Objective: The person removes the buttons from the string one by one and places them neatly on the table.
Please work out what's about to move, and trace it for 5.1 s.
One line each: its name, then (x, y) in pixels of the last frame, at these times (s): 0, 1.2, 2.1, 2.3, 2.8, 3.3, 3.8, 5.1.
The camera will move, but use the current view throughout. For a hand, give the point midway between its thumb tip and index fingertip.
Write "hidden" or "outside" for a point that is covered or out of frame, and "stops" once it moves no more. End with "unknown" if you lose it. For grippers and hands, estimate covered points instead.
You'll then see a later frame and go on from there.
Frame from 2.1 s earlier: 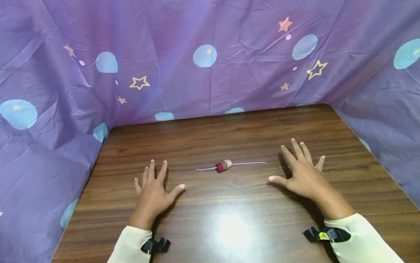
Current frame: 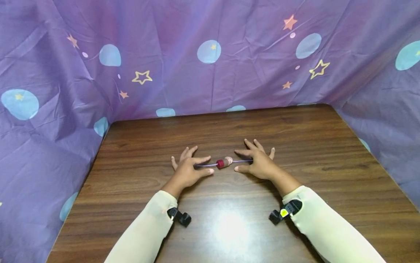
purple string with threaded buttons: (226, 162) (226, 162) (225, 162) (226, 161) (226, 159) (227, 161) (228, 158) (235, 161)
left hand: (218, 163) (220, 165) (220, 164) (220, 163) (220, 160) (220, 159) (222, 160) (228, 165)

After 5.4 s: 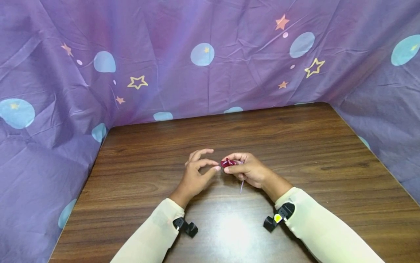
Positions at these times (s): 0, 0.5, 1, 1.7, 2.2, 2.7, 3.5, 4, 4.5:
dark red button: (225, 164) (223, 164) (223, 166) (221, 166) (221, 165) (220, 166) (219, 166) stops

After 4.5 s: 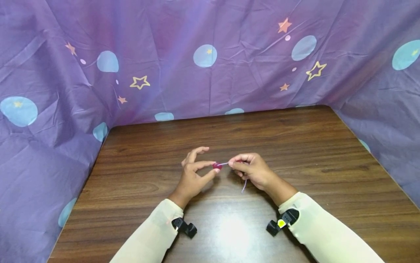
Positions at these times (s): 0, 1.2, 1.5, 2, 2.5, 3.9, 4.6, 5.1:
purple string with threaded buttons: (241, 164) (248, 164) (247, 171) (242, 172) (241, 170) (240, 166) stops
dark red button: (217, 166) (206, 160) (203, 158) (201, 157) (198, 155) (199, 157) stops
left hand: (224, 166) (212, 161) (210, 159) stops
right hand: (235, 163) (244, 161) (241, 166) (237, 171) (238, 170) (240, 168) stops

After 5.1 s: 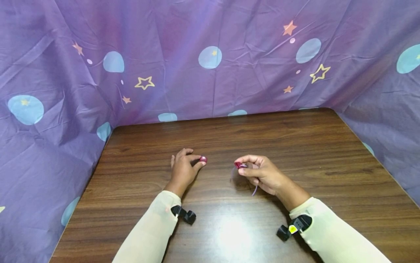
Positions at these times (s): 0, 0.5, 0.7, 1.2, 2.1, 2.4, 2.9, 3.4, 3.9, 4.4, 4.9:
dark red button: (238, 165) (238, 164) (238, 163) (238, 164) (235, 165) (233, 167) (230, 168) stops

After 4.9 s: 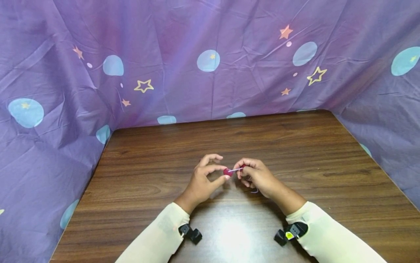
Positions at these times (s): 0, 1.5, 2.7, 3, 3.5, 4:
dark red button: (228, 172) (220, 167) (215, 161) (215, 162) (215, 158) (216, 158)
left hand: (233, 172) (226, 166) (221, 161) (221, 162) (221, 158) (222, 158)

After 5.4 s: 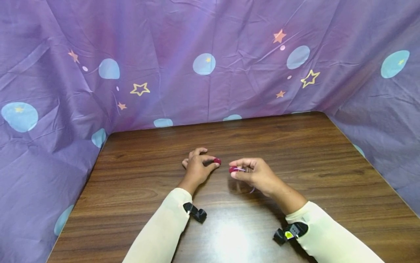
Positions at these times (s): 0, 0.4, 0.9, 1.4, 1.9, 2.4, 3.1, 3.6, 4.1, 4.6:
purple string with threaded buttons: (239, 169) (239, 170) (239, 169) (239, 169) (247, 174) stops
left hand: (223, 161) (223, 160) (223, 160) (223, 160) (223, 160) (223, 159) (224, 155) (236, 162) (241, 166) (243, 168)
right hand: (236, 169) (236, 170) (237, 168) (238, 169) (245, 173) (247, 173) (249, 168) stops

